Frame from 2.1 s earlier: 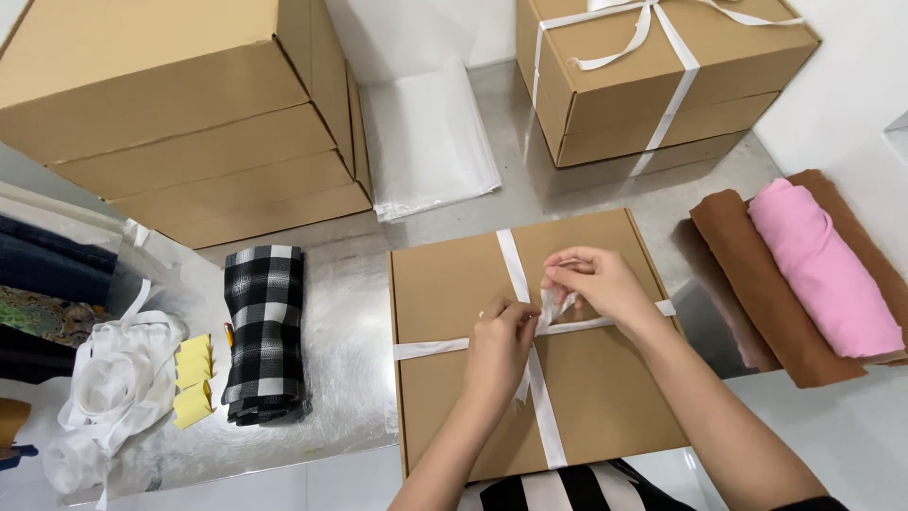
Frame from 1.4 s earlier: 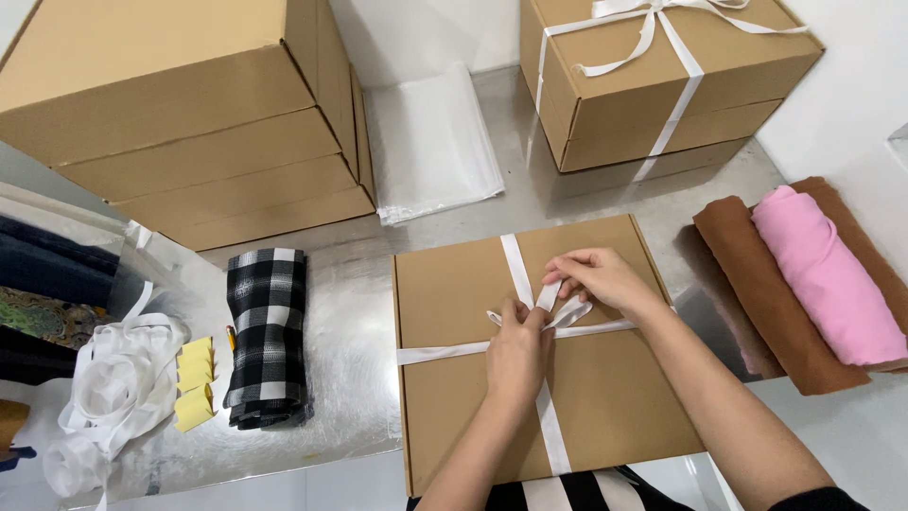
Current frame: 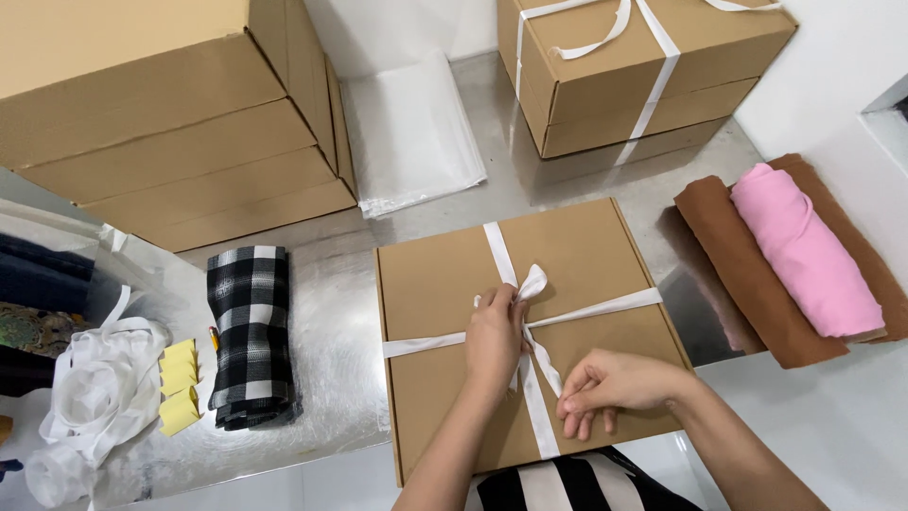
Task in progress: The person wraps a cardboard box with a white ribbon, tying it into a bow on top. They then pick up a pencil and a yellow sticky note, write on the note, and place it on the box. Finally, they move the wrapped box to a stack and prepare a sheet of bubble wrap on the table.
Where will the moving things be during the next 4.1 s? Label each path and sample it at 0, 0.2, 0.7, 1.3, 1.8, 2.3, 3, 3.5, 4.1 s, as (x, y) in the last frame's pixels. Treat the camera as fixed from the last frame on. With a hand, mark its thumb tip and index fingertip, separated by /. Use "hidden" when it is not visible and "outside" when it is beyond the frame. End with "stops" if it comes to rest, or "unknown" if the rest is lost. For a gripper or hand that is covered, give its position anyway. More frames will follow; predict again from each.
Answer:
yellow pencil: (214, 339) (214, 339) (214, 339) (214, 339) (214, 339) (214, 339) (204, 360) (345, 330) (353, 345)
left hand: (520, 303)/(517, 309) (522, 297)/(522, 291) (485, 320)/(477, 288) (430, 322)/(428, 321) (348, 372)/(352, 362) (193, 422)/(192, 413) (207, 393)/(204, 393) (334, 362)/(331, 358) (185, 457)/(168, 430)
right hand: (561, 409)/(565, 422) (570, 381)/(560, 382) (572, 296)/(573, 270) (604, 293)/(603, 291) (572, 291)/(568, 280) (340, 379)/(339, 349) (326, 383)/(322, 364) (345, 340)/(333, 341) (337, 318)/(342, 342)

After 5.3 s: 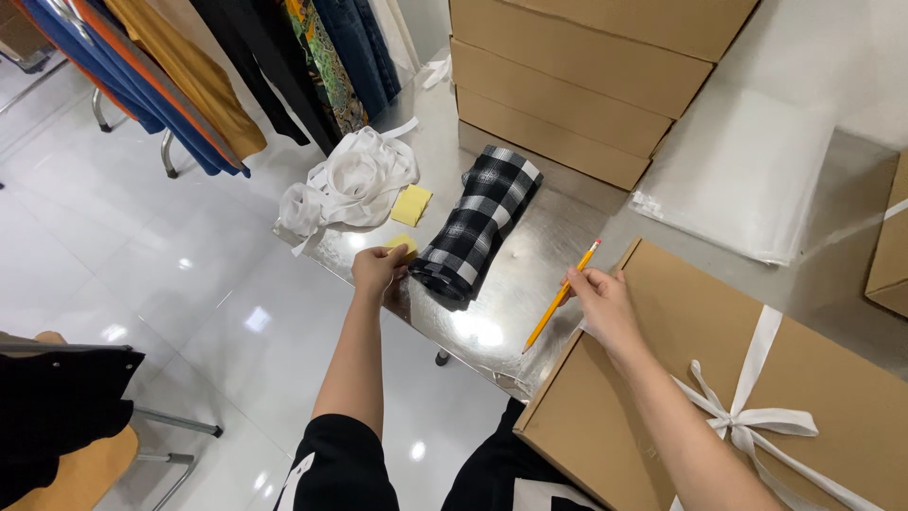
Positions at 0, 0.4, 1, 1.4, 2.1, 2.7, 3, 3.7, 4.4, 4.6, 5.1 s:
yellow pencil: (562, 295) (558, 297) (565, 301) (610, 321) (674, 345) (666, 351) (645, 351) (658, 346) (656, 361) stops
yellow sticky note: hidden hidden hidden (524, 263) (611, 304) (606, 308) (588, 305) (602, 311) (595, 330) stops
yellow sticky note: (402, 246) (395, 247) (393, 230) (523, 263) (610, 304) (606, 308) (587, 305) (599, 308) (585, 293) (578, 283) (550, 268)
left hand: (405, 246)/(398, 253) (404, 249)/(399, 258) (399, 226)/(402, 238) (527, 295)/(526, 286) (581, 296)/(608, 274) (584, 289)/(604, 285) (565, 286)/(583, 280) (582, 297)/(601, 302) (547, 291)/(558, 299) (543, 284)/(553, 286) (516, 268)/(527, 271)
right hand: (572, 269)/(561, 288) (563, 269)/(556, 290) (573, 270)/(562, 288) (590, 284)/(567, 287) (626, 308)/(620, 327) (621, 311)/(622, 338) (604, 310)/(609, 337) (630, 299)/(609, 311) (609, 335)/(619, 308) (621, 332)/(622, 306) (623, 328)/(599, 310)

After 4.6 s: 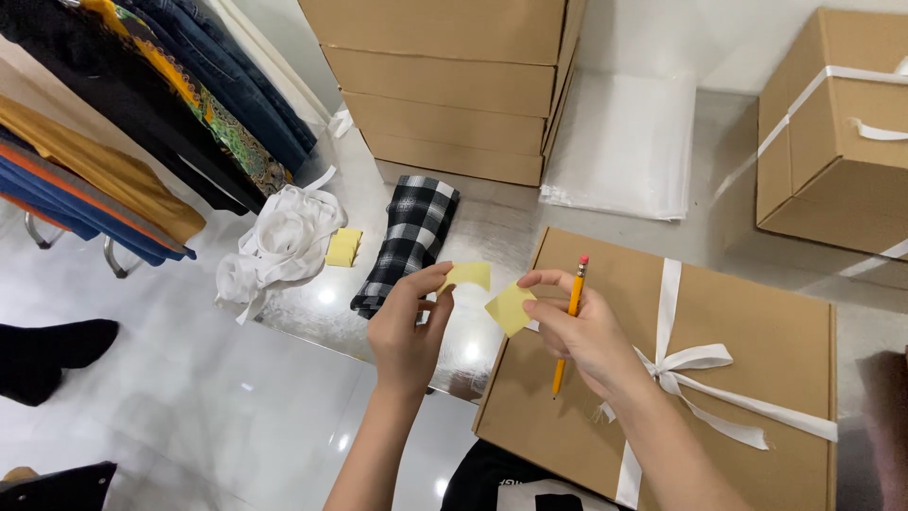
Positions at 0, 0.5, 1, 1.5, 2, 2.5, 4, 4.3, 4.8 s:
yellow pencil: (569, 326) (561, 329) (542, 326) (539, 326) (545, 326) (541, 330) (543, 317) (556, 321) (645, 322)
yellow sticky note: (511, 309) (503, 307) (486, 307) (482, 310) (490, 309) (486, 312) (495, 301) (500, 302) (581, 278)
yellow sticky note: (467, 275) (443, 268) (410, 296) (395, 288) (408, 291) (401, 297) (334, 271) stops
left hand: (439, 284)/(444, 284) (416, 277)/(422, 276) (396, 299)/(403, 314) (404, 297)/(392, 296) (402, 294)/(388, 275) (394, 308)/(405, 309) (332, 278)/(315, 276) (324, 284)/(313, 276) (576, 293)/(581, 277)
right hand: (524, 309)/(522, 286) (523, 304)/(502, 295) (506, 305)/(490, 296) (500, 308)/(485, 297) (509, 306)/(493, 298) (503, 308)/(488, 300) (510, 298)/(496, 294) (518, 297)/(507, 294) (598, 293)/(584, 276)

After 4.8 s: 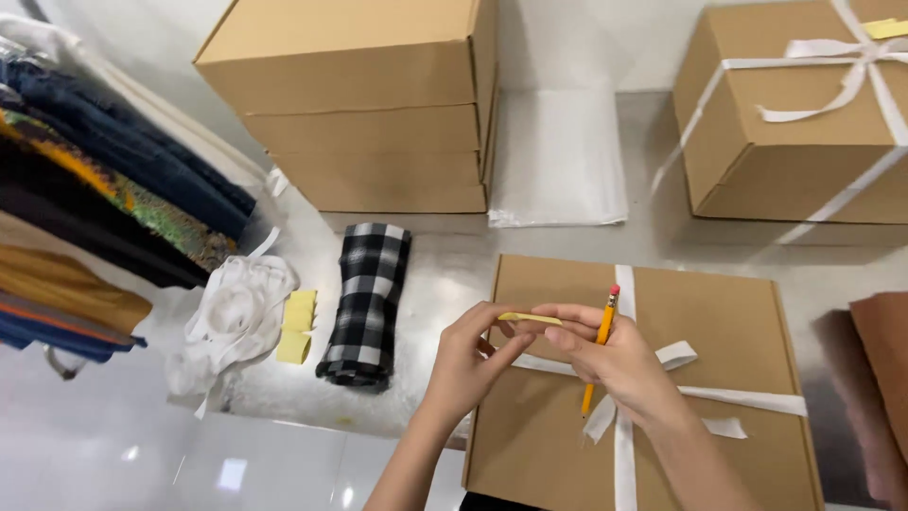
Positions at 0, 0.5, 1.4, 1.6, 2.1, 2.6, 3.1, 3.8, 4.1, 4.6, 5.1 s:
yellow pencil: (600, 352) (673, 345) (706, 293) (688, 284) (715, 309) (718, 311) (724, 305) (755, 237) (681, 265) (680, 288) (683, 270)
yellow sticky note: (529, 319) (582, 301) (650, 306) (638, 299) (637, 300) (635, 302) (641, 301) (626, 270) stops
left hand: (528, 336)/(529, 318) (594, 311)/(591, 328) (641, 315)/(625, 265) (620, 301)/(609, 259) (631, 302)/(609, 257) (641, 305)/(607, 254) (634, 286)/(605, 249) (634, 285)/(601, 231) (629, 273)/(599, 222) (620, 262)/(594, 220) (616, 265)/(597, 222)
right hand: (549, 332)/(534, 312) (634, 302)/(612, 312) (688, 307)/(693, 313) (672, 291)/(676, 297) (666, 292)/(671, 293) (661, 287)/(680, 290) (666, 280)/(691, 281) (837, 203)/(713, 204) (644, 241)/(644, 234) (623, 257)/(627, 250) (620, 254)/(620, 248)

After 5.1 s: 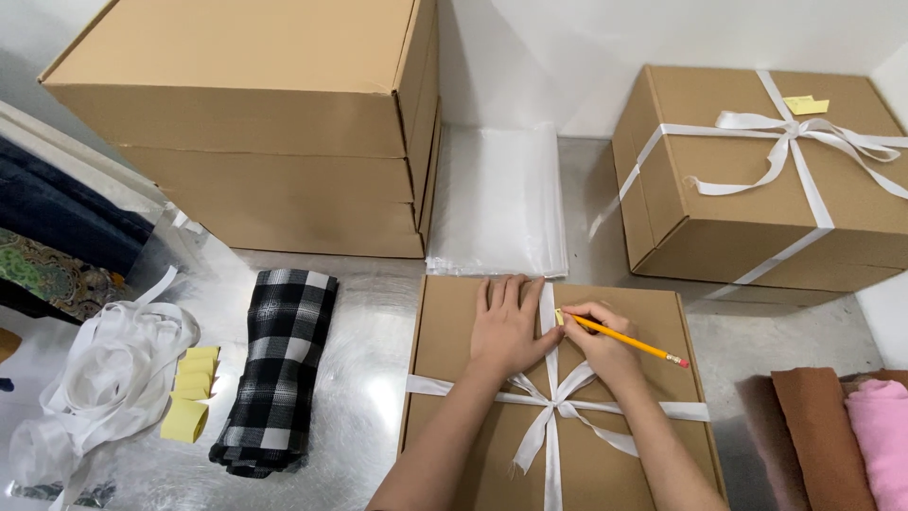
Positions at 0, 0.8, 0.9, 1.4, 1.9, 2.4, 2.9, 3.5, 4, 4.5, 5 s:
yellow pencil: (624, 338) (628, 339) (629, 339) (630, 341) (633, 340) (647, 333) stops
right hand: (563, 316)/(564, 310) (570, 318)/(567, 311) (570, 319)/(566, 311) (574, 317)/(570, 309) (578, 316)/(574, 309) (587, 309)/(585, 302) (580, 313)/(581, 306) (582, 317)/(580, 308) (586, 316)/(583, 309) stops

